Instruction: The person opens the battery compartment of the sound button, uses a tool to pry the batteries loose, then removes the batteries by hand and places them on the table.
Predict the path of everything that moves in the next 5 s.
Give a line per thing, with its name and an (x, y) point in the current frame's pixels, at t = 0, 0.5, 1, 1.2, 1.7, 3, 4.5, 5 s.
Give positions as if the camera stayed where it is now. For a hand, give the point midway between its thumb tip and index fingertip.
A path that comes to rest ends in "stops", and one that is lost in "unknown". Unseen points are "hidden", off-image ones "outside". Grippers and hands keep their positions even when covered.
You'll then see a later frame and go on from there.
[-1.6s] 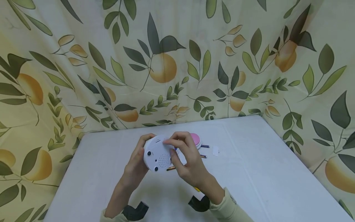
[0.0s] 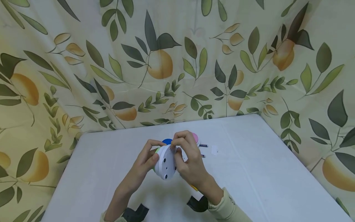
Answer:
green and white sound button: (165, 162) (165, 157) (161, 154) (162, 154) (162, 154) (153, 151) (156, 154) (157, 155)
white battery cover: (170, 152) (172, 150) (169, 152) (171, 151) hidden hidden (151, 174) (151, 175)
right hand: (181, 149) (178, 147) (175, 145) (176, 145) (176, 145) (172, 143) (158, 163) (160, 165)

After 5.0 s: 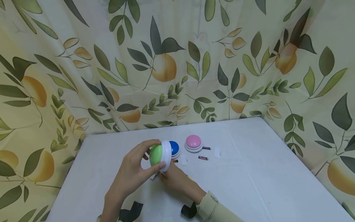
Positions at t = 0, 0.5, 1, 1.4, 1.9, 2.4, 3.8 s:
right hand: (163, 166) (164, 169) (164, 167) (171, 164) (190, 161) (197, 162) (182, 174)

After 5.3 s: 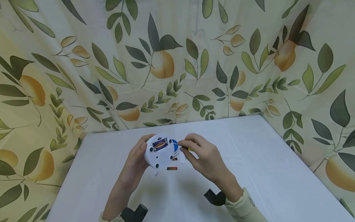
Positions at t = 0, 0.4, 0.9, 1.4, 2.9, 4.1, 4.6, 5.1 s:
green and white sound button: (159, 152) (160, 151) (160, 146) (162, 144) (166, 153) (164, 148) (155, 140) (156, 140)
yellow-handled screwdriver: (186, 148) (187, 148) (185, 155) (183, 154) (183, 160) (182, 158) (178, 151) (176, 148)
purple and orange battery: (161, 147) (162, 145) (163, 141) (165, 144) hidden (168, 147) (157, 140) (155, 137)
left hand: (158, 140) (160, 139) (160, 139) (167, 145) (174, 155) (169, 150) (159, 141) (158, 138)
right hand: (187, 148) (187, 149) (183, 156) (187, 157) (193, 165) (190, 162) (183, 154) (183, 151)

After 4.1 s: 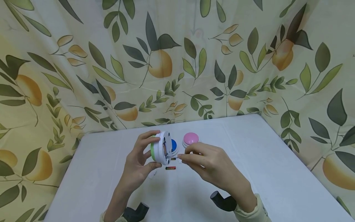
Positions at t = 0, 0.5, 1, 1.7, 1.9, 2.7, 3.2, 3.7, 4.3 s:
green and white sound button: (161, 148) (153, 140) (154, 140) (159, 150) (160, 151) (166, 154) (167, 154) (163, 151) (163, 151)
yellow-handled screwdriver: (180, 158) (176, 150) (173, 148) (182, 141) (188, 143) (192, 141) (194, 140) (191, 140) (191, 139)
purple and orange battery: (166, 147) (155, 139) (153, 137) (159, 145) (160, 146) (168, 148) (168, 148) (163, 145) (164, 145)
left hand: (167, 150) (157, 141) (155, 138) (158, 140) (160, 141) (167, 143) (169, 142) (166, 141) (165, 140)
right hand: (188, 162) (181, 154) (180, 150) (189, 143) (188, 144) (194, 143) (199, 142) (194, 142) (192, 140)

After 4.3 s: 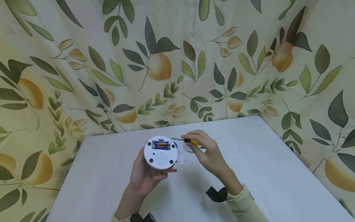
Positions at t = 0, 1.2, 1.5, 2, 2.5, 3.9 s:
green and white sound button: (161, 153) (154, 151) (155, 151) (155, 151) (156, 151) (162, 153)
yellow-handled screwdriver: (189, 141) (181, 176) (181, 178) (181, 182) (181, 183) (188, 183)
purple and orange battery: (162, 147) (154, 145) (156, 145) (156, 146) (157, 145) (163, 148)
left hand: (163, 142) (156, 140) (157, 140) (157, 140) (158, 140) (163, 141)
right hand: (190, 142) (185, 178) (185, 181) (185, 183) (186, 183) (176, 151)

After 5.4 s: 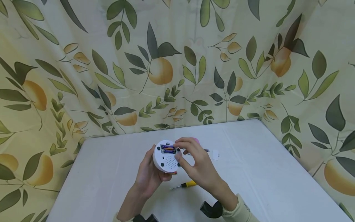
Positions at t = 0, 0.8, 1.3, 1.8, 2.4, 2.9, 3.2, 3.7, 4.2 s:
green and white sound button: (167, 156) (169, 157) (171, 159) (174, 161) (171, 160) (170, 159) (167, 158) stops
purple and orange battery: (169, 152) (172, 152) (174, 154) (177, 157) (187, 147) (182, 144) (182, 151) (179, 163) (176, 173)
left hand: (169, 145) (171, 146) (173, 148) (176, 150) (173, 148) (171, 147) (169, 146) stops
right hand: (180, 152) (181, 157) (179, 155) (180, 159) (192, 148) (188, 145) (181, 154) (178, 171) (178, 170)

